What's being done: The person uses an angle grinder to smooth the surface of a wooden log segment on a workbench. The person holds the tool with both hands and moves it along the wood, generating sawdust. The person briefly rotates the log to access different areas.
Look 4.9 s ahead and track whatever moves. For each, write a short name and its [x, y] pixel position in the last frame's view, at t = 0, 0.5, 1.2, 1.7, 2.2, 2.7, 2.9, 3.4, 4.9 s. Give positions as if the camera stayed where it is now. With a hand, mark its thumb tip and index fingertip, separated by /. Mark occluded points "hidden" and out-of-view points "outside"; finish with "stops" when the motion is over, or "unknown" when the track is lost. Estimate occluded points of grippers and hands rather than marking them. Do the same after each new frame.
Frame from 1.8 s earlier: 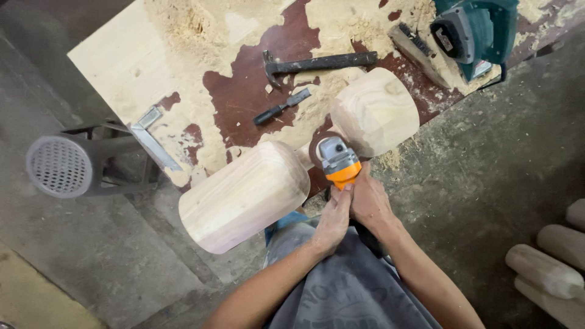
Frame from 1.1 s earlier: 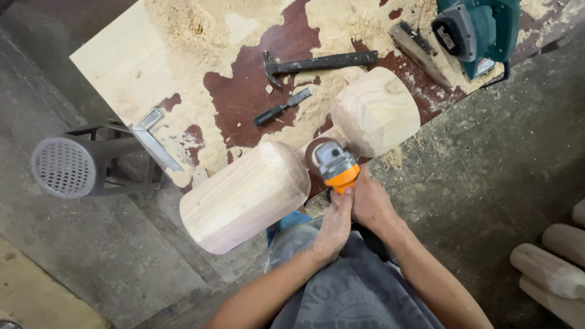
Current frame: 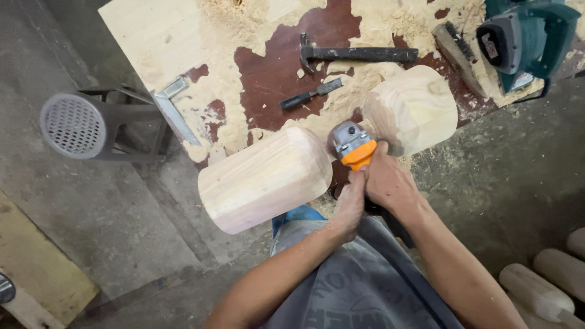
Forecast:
orange and silver angle grinder: [355, 148] [355, 151] [360, 150] [360, 154] [360, 166] [380, 178] [369, 165] [357, 145] [368, 157]
left hand: [362, 166]/[376, 178] [361, 173]/[372, 181] [362, 175]/[366, 178] [364, 177]/[364, 171] [365, 191]/[366, 182] [388, 205]/[384, 210] [379, 189]/[381, 182] [364, 167]/[378, 172] [371, 182]/[366, 171]
right hand: [353, 170]/[381, 156] [350, 174]/[380, 159] [352, 172]/[383, 157] [355, 175]/[383, 163] [356, 189]/[379, 179] [368, 198]/[398, 186] [358, 188]/[388, 176] [348, 170]/[381, 154] [356, 180]/[386, 159]

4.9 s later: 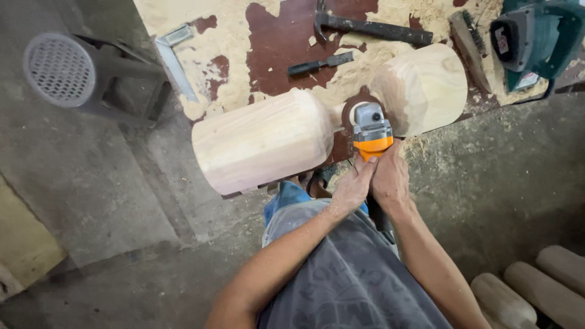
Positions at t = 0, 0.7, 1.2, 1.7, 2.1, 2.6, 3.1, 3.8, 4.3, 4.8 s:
orange and silver angle grinder: [372, 134] [362, 136] [374, 141] [368, 134] [366, 125] [368, 120] [368, 110] [362, 114] [363, 127] [371, 135]
left hand: [372, 159]/[366, 152] [364, 165]/[357, 156] [375, 167]/[370, 158] [370, 161]/[364, 153] [368, 153]/[364, 155] [370, 147]/[371, 150] [371, 133]/[372, 153] [368, 140]/[370, 151] [364, 156]/[355, 148] [371, 160]/[362, 152]
right hand: [357, 155]/[390, 139] [352, 159]/[379, 145] [359, 162]/[387, 149] [355, 158]/[383, 144] [355, 151]/[386, 138] [357, 144]/[388, 131] [356, 136]/[390, 115] [354, 139]/[385, 119] [360, 150]/[383, 136] [359, 156]/[387, 144]

